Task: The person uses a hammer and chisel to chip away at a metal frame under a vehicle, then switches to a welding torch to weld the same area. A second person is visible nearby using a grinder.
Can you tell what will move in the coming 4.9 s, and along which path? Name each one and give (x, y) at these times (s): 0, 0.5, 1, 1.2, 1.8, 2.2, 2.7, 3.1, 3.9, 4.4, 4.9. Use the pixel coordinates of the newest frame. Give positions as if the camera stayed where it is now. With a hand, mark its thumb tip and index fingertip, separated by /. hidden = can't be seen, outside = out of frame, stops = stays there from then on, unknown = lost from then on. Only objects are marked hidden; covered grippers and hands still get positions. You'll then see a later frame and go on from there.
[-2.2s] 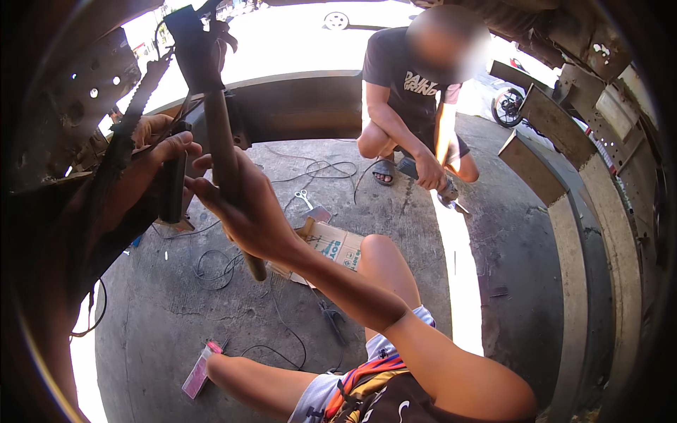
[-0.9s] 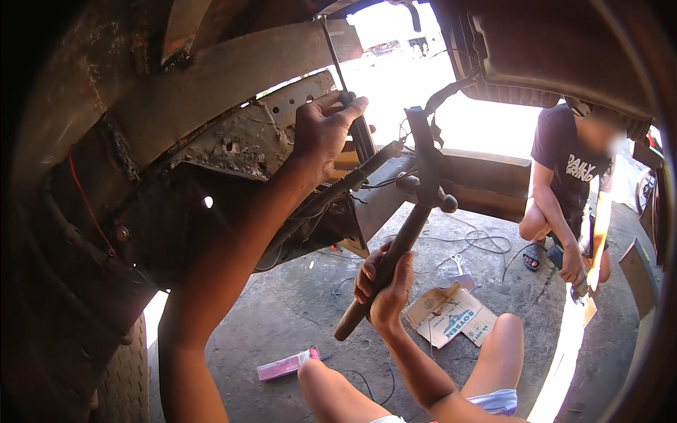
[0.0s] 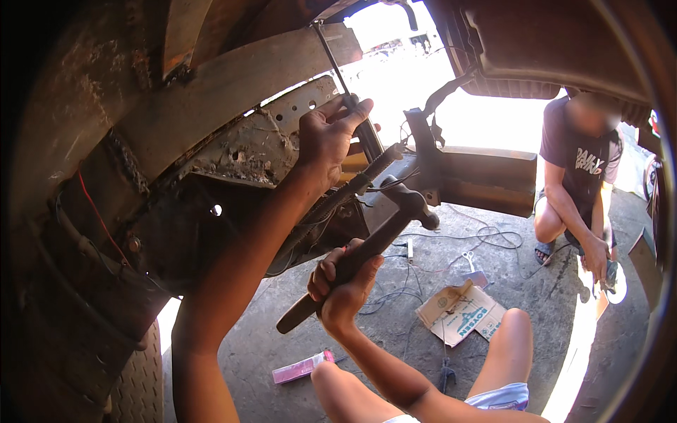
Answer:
ball-peen hammer: (368, 250) (374, 260) (382, 255) (387, 251) (395, 248) (399, 259) (414, 268) (414, 260) (374, 236) (386, 247) (392, 243)
black-handled screwdriver: (348, 95) (366, 82) (384, 73) (384, 72) (383, 70) (382, 79) (374, 100) (361, 100) (360, 91) stops
left hand: (371, 104)/(369, 104) (382, 93)/(375, 96) (406, 94)/(387, 89) (408, 100)/(391, 92) (403, 94)/(386, 86) (405, 105)/(388, 93) (393, 115)/(388, 102) (381, 114)/(373, 104) (381, 105)/(372, 95) (375, 108)/(367, 97) (380, 108)/(371, 102)
right hand: (386, 253)/(347, 250) (410, 238)/(370, 234) (416, 224)/(375, 233) (420, 221)/(380, 231) (422, 219)/(386, 229) (427, 234)/(395, 224) (425, 256)/(406, 256) (421, 256)/(402, 256) (388, 240)/(359, 240) (393, 249)/(363, 251) (409, 241)/(380, 239)

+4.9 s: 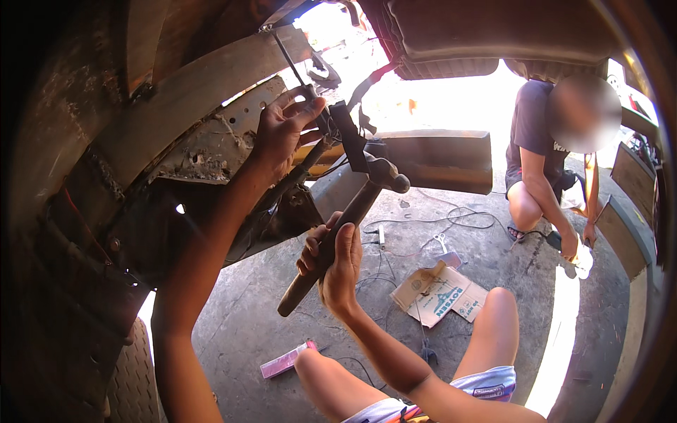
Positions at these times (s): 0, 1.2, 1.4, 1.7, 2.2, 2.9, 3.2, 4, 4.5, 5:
ball-peen hammer: (342, 226) (332, 208) (330, 212) (330, 211) (354, 216) (366, 218) (368, 225) (336, 230) (336, 226) (341, 220)
black-handled screwdriver: (307, 90) (317, 79) (316, 77) (318, 77) (318, 81) (318, 82) (326, 80) (316, 72) stops
left hand: (323, 103)/(317, 97) (337, 86)/(332, 82) (339, 85)/(331, 80) (339, 87)/(331, 81) (325, 100)/(326, 81) (317, 96)/(321, 86) (344, 90)/(338, 84) (340, 80)/(329, 76) stops
right hand: (356, 223)/(331, 224) (348, 206)/(323, 207) (360, 211)/(329, 213) (352, 210)/(323, 218) (352, 223)/(329, 225) (375, 225)/(351, 214) (387, 223)/(361, 216) (357, 224)/(329, 221) (358, 227)/(327, 219) (360, 210)/(330, 203)

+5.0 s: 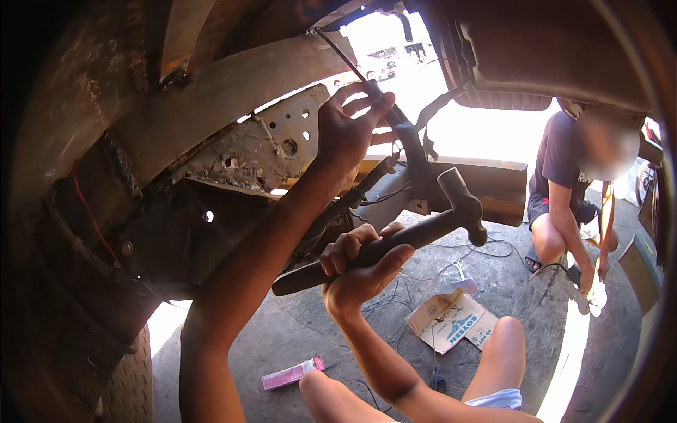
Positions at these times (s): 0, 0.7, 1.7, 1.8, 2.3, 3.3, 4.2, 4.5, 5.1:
ball-peen hammer: (385, 246) (395, 245) (374, 236) (383, 249) (383, 228) (379, 237) (410, 264) (411, 266) (379, 241)
right hand: (407, 238)/(373, 227) (426, 244)/(389, 236) (391, 234)/(358, 232) (409, 241)/(372, 237) (401, 226)/(367, 232) (412, 241)/(376, 241) (440, 260)/(408, 252) (442, 261)/(410, 252) (404, 243)/(364, 243)

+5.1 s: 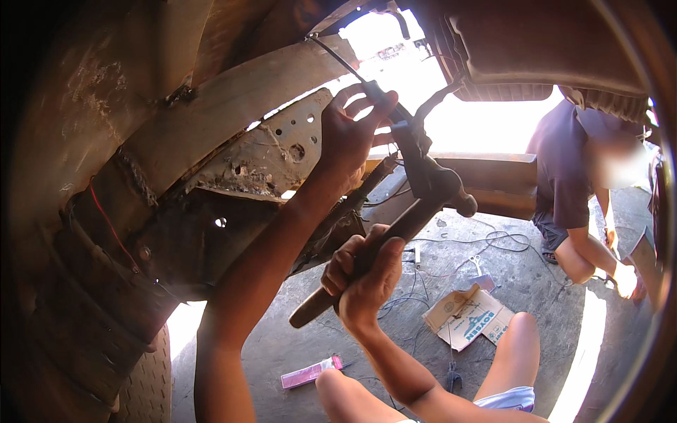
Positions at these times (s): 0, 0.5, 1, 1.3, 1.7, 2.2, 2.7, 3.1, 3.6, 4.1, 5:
ball-peen hammer: (385, 241) (410, 268) (372, 237) (398, 268) (406, 272) (411, 276) (393, 265) (388, 252) (414, 252) (412, 253) (389, 242)
right hand: (410, 242)/(372, 243) (450, 261)/(413, 255) (402, 232)/(372, 236) (429, 259)/(397, 257) (442, 262)/(411, 254) (454, 273)/(423, 257) (419, 255)/(386, 250) (421, 242)/(385, 241) (448, 239)/(414, 244) (444, 239)/(412, 245) (418, 232)/(382, 236)

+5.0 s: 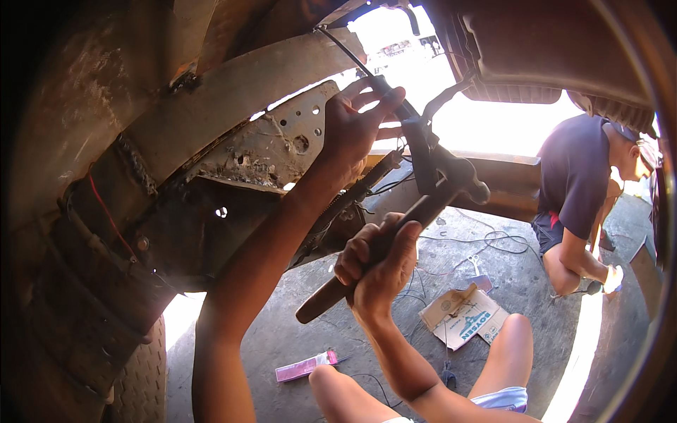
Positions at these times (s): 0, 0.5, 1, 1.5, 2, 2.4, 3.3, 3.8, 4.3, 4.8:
ball-peen hammer: (391, 237) (403, 242) (408, 255) (417, 258) (422, 256) (392, 239) (415, 268) (392, 230) (405, 254) (424, 260)
black-handled screwdriver: (376, 80) (376, 82) (377, 83) (377, 83) (378, 83) (378, 81) (377, 80) (376, 81) (388, 89) (427, 208)
left hand: (403, 93)/(391, 88) (404, 95)/(390, 88) (405, 94)/(392, 88) (405, 95)/(393, 88) (405, 95)/(394, 90) (403, 93)/(392, 88) (403, 92)/(392, 84) (401, 93)/(391, 86) (408, 103)/(403, 97) (436, 179)/(433, 162)
right hand: (421, 227)/(384, 231) (426, 235)/(392, 239) (443, 241)/(409, 247) (457, 243)/(423, 246) (459, 244)/(426, 244) (427, 230)/(389, 230) (457, 260)/(423, 250) (412, 222)/(381, 229) (427, 247)/(396, 254) (441, 226)/(420, 229)

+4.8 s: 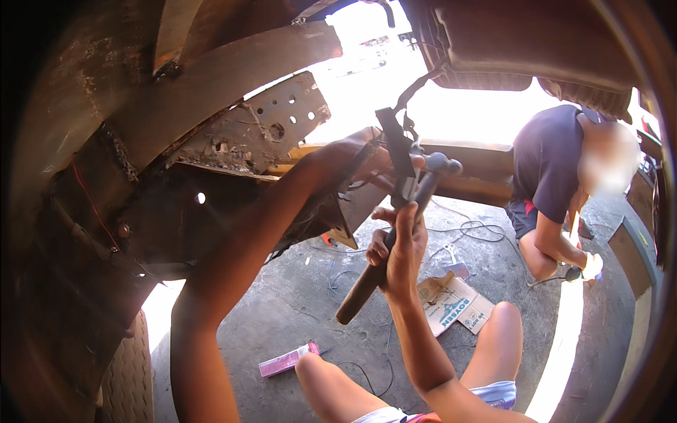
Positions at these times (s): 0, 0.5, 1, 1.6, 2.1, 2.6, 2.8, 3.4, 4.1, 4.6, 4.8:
ball-peen hammer: (399, 241) (445, 253) (525, 327) hidden hidden hidden hidden hidden hidden (511, 379) (518, 374)
black-handled screwdriver: (400, 190) (437, 209) (519, 295) hidden hidden hidden hidden hidden hidden hidden hidden
black corrugated wiring harness: (315, 203) (323, 193) (323, 179) (327, 183) (302, 239) (288, 263) (288, 266) (298, 221) stops
left hand: (408, 161)/(406, 148) (379, 134)/(372, 120) (350, 209)/(322, 171) (359, 198)/(327, 166) (378, 203)/(343, 176) (391, 222)/(355, 193) (389, 225)/(353, 196) outside outside/(190, 330) (420, 302)/(419, 278) (442, 327)/(451, 315)
right hand: (414, 206)/(394, 212) (417, 251)/(427, 245) (512, 341)/(529, 326) (503, 364)/(517, 357) (511, 312)/(526, 303) (508, 313)/(524, 304) (507, 315)/(524, 305) (506, 334)/(524, 322) (493, 372)/(513, 358) (492, 389)/(511, 374) (505, 378)/(519, 363)

